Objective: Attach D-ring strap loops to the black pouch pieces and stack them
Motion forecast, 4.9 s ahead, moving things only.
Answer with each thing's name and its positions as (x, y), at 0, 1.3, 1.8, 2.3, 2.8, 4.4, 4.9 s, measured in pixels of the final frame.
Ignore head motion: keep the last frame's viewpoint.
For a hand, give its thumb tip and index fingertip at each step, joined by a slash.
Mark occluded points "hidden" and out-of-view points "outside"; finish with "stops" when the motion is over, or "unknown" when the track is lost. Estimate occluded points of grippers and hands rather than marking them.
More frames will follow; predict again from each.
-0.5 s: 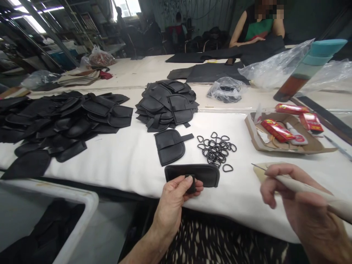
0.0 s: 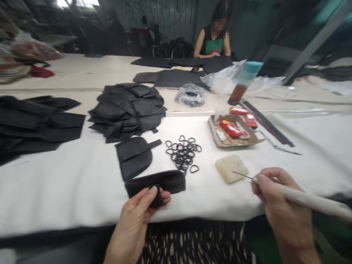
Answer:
white-handled awl: (300, 197) (283, 192) (206, 192) (198, 191) (197, 198) hidden hidden
black pouch piece with strap: (156, 185) (158, 183) (156, 187) (155, 186) (155, 186) (68, 142) hidden
left hand: (160, 187)/(162, 192) (160, 185)/(164, 188) (156, 189)/(165, 190) (157, 190)/(166, 190) (154, 188)/(162, 191) (55, 147)/(59, 142) (126, 145)/(128, 144)
right hand: (257, 175)/(260, 184) (255, 179)/(257, 191) (184, 187)/(186, 193) (175, 189)/(179, 194) (174, 199)/(178, 197) unknown

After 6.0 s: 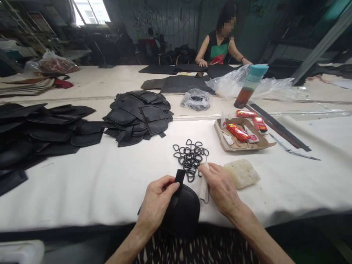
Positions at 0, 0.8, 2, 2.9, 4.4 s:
white-handled awl: (204, 183) (207, 179) (194, 189) (191, 197) (174, 235)
black pouch piece with strap: (177, 209) (183, 212) (182, 216) (180, 216) (171, 198)
black D-ring: (200, 173) (196, 173) (183, 178) (181, 180) hidden
left hand: (181, 182)/(181, 188) (180, 183)/(183, 191) (179, 184)/(183, 190) (177, 185)/(182, 190) (168, 192)/(172, 203)
right hand: (207, 175)/(199, 177) (199, 173)/(200, 173) (190, 177)/(185, 177) (187, 187)/(182, 190) (166, 219)/(166, 237)

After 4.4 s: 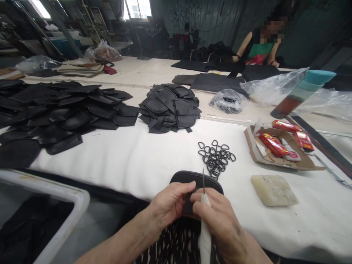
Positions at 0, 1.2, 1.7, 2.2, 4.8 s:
white-handled awl: (205, 224) (217, 210) (215, 210) (226, 196) outside
left hand: (198, 182)/(199, 194) (204, 196)/(208, 202) (200, 194)/(206, 207) (194, 191)/(202, 201) unknown
right hand: (198, 207)/(195, 222) (205, 197)/(210, 199) (203, 197)/(208, 200) (206, 185)/(214, 185) (323, 204)/(323, 221)

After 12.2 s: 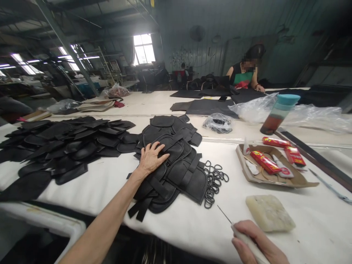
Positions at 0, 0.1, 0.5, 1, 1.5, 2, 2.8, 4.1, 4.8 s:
white-handled awl: hidden hidden hidden (248, 252) (220, 222) (217, 178) (201, 177) (214, 201) (213, 176)
pile of black pouch pieces with loose straps: (168, 163) (169, 162) (167, 159) (164, 161) (166, 162) (163, 160) (161, 159) (160, 159) (162, 161)
heap of black D-rings: (215, 180) (215, 180) (215, 180) (215, 180) (215, 180) (208, 184) (214, 176) (215, 190) (215, 203)
left hand: (168, 154)/(165, 146) (167, 153)/(164, 144) (198, 176)/(199, 169) (187, 173)/(189, 163) (183, 170)/(185, 165) (199, 178)/(196, 169) (184, 162)/(188, 164) (185, 163)/(187, 164) (192, 169)/(193, 172)

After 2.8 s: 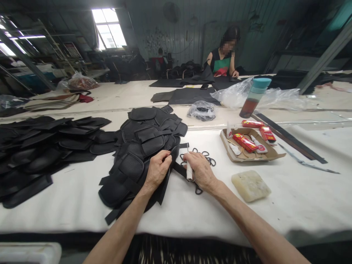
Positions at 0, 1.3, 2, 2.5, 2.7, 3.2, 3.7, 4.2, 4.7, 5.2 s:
white-handled awl: (189, 167) (203, 187) (200, 164) (209, 179) (216, 190) (215, 220) (206, 229) (209, 224) (213, 201) (196, 200)
black pouch piece with strap: hidden hidden hidden hidden hidden (161, 185) (164, 178) (174, 215) (178, 221) (180, 222)
heap of black D-rings: (201, 164) (203, 177) (205, 189) (202, 196) (200, 192) (201, 181) stops
black D-ring: hidden hidden hidden hidden hidden hidden hidden hidden (203, 181) (189, 181)
left hand: (170, 155)/(174, 157) (171, 155)/(173, 157) (179, 160)/(181, 163) (184, 164)/(184, 167) (159, 161)/(164, 161) (169, 168)/(167, 167) (164, 159)/(161, 162) (181, 187)/(181, 184) (186, 189)/(189, 193) (187, 187)/(188, 190)
right hand: (186, 165)/(182, 164) (200, 182)/(194, 181) (195, 163)/(192, 162) (200, 175)/(197, 174) (204, 183)/(203, 181) (202, 204)/(199, 197) (203, 215)/(198, 216) (207, 212)/(201, 210) (212, 186)/(202, 182) (196, 187)/(188, 187)

